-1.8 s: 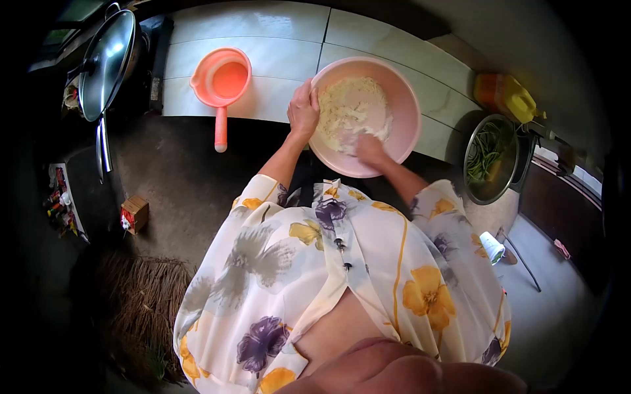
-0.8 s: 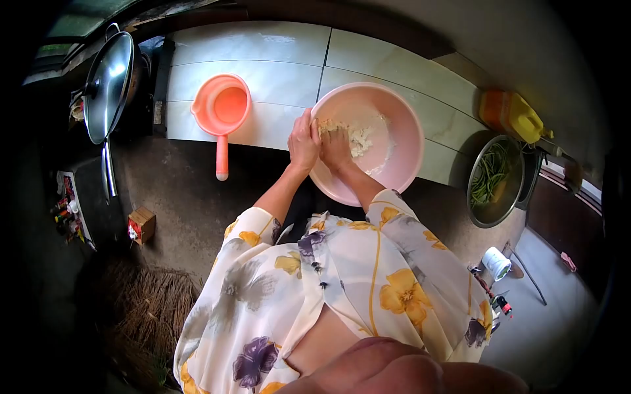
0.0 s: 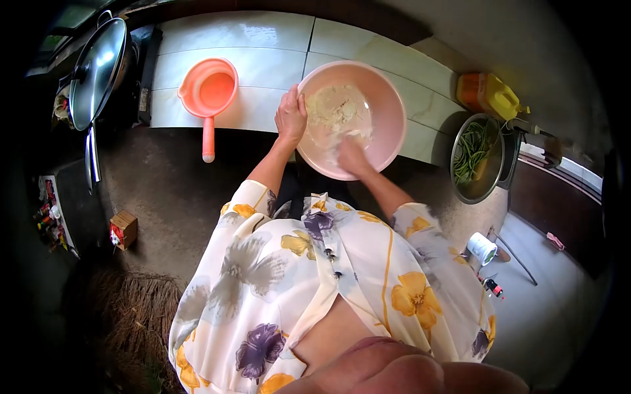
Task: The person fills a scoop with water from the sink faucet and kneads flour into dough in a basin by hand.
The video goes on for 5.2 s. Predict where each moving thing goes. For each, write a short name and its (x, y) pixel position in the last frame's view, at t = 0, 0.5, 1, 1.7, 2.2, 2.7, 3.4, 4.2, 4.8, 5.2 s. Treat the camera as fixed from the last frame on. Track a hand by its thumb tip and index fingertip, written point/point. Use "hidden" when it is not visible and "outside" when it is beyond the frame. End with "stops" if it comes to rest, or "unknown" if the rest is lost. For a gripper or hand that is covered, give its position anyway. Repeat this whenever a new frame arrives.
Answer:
lump of flour dough: (337, 111) (326, 113) (325, 112) (330, 127) (322, 116) (328, 121) (324, 119) (325, 113) (319, 116) (314, 110)
right hand: (342, 153)/(340, 140) (310, 119)/(312, 105) (303, 106)/(307, 99) (354, 131)/(350, 119) (325, 102)/(321, 99) (335, 126)/(342, 107) (303, 119)/(305, 108) (334, 103)/(337, 93) (302, 119)/(306, 107) (312, 98)/(316, 100)

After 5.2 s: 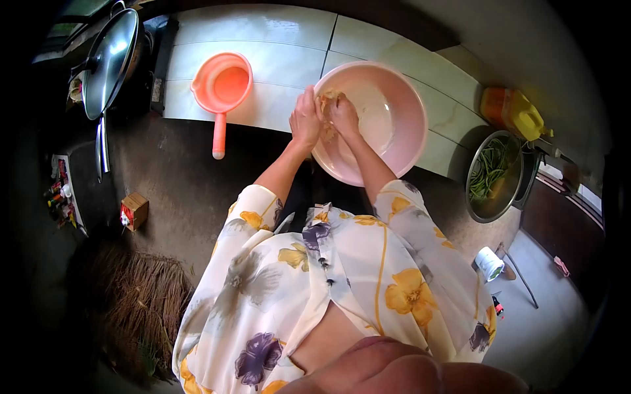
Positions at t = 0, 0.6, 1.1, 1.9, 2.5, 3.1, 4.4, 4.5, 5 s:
lump of flour dough: (330, 112) (332, 112) (332, 110) (336, 106) (352, 119) (336, 136) (337, 142) (337, 142) (329, 141)
right hand: (329, 100)/(333, 102) (318, 111)/(324, 104) (337, 94)/(338, 92) (322, 105)/(326, 98) (362, 97)/(365, 92) (347, 134)/(343, 121) (339, 108)/(337, 105) (339, 108)/(339, 107) (316, 131)/(318, 129)

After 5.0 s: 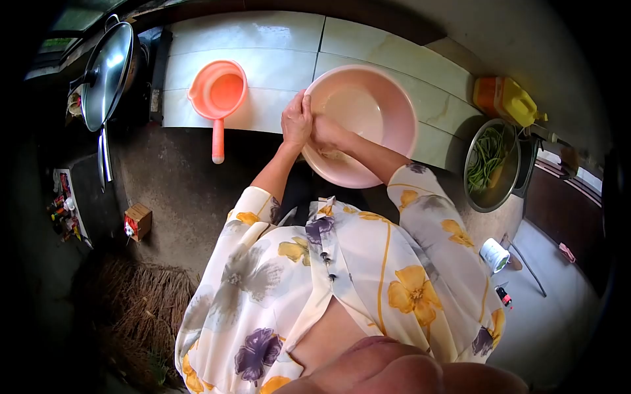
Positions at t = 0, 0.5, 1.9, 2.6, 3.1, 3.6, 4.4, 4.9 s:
lump of flour dough: (324, 140) (333, 141) (328, 124) (332, 137) (329, 128) (335, 120) (335, 123) (331, 118)
right hand: (311, 131)/(313, 129) (348, 109)/(346, 107) (315, 118)/(317, 113) (327, 144)/(327, 137) (318, 112)/(324, 113) (356, 105)/(354, 95) (342, 114)/(343, 111) (323, 108)/(326, 104)

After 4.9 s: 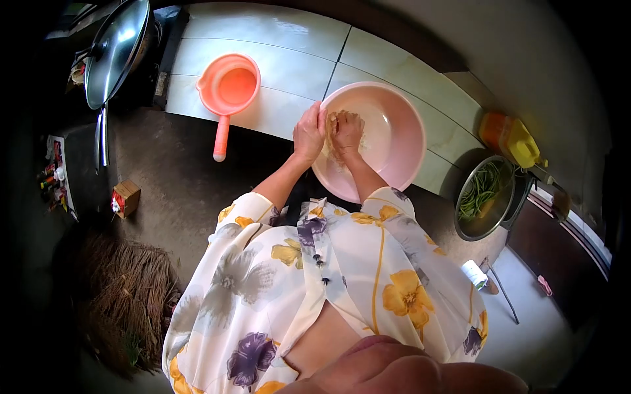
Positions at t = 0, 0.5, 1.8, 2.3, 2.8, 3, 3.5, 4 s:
orange plastic water scoop: (229, 89) (229, 89) (229, 87) (241, 94) (312, 132) (321, 138) (324, 139) (263, 105)
lump of flour dough: (339, 131) (339, 137) (346, 133) (349, 137) (363, 136) stops
left hand: (323, 111)/(318, 104) (324, 113)/(320, 106) (228, 118)/(208, 114) (234, 135)/(230, 137) (270, 170)/(265, 156) (278, 173)/(273, 157) (282, 174)/(275, 159) (257, 148)/(252, 150)
right hand: (333, 120)/(336, 116) (341, 124)/(341, 120) (324, 136)/(326, 123) (340, 148)/(338, 144) (361, 165)/(360, 163) (362, 165)/(360, 164) (364, 164)/(360, 160) (363, 150)/(365, 131)

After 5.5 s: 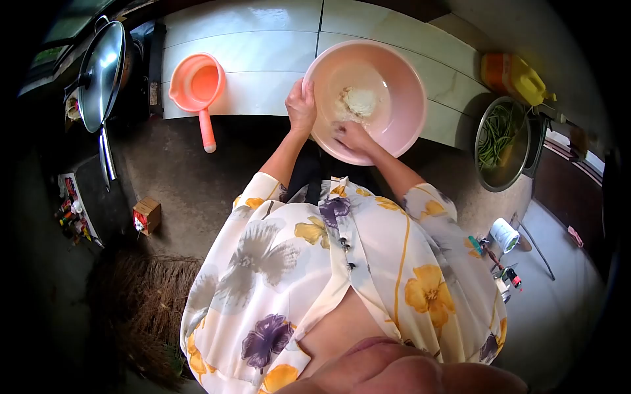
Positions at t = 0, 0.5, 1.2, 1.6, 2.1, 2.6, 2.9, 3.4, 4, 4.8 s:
lump of flour dough: (359, 102) (359, 102) (359, 102) (359, 102) (359, 102) (359, 102) (361, 89) (372, 77) (372, 88) (324, 133)
right hand: (334, 133)/(335, 127) (337, 119)/(336, 114) (330, 124)/(328, 118) (336, 125)/(332, 120) (362, 111)/(355, 107) (358, 109)/(354, 106) (361, 86)/(367, 73) (364, 78)/(365, 71) (374, 91)/(373, 78) (343, 133)/(341, 128)

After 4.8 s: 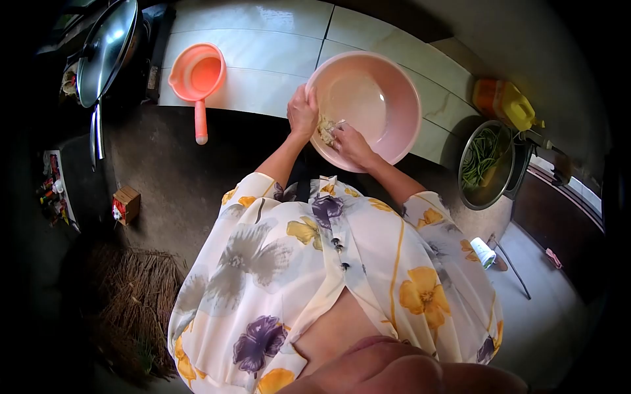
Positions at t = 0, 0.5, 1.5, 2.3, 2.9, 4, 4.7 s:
lump of flour dough: (330, 132) (328, 123) (329, 100) (331, 104) (348, 105) (350, 120) (355, 119)
right hand: (335, 140)/(333, 135) (319, 133)/(323, 132) (322, 91)/(326, 92) (322, 114)/(324, 106) (348, 92)/(354, 87) (353, 137)/(354, 137) (386, 93)/(382, 92)

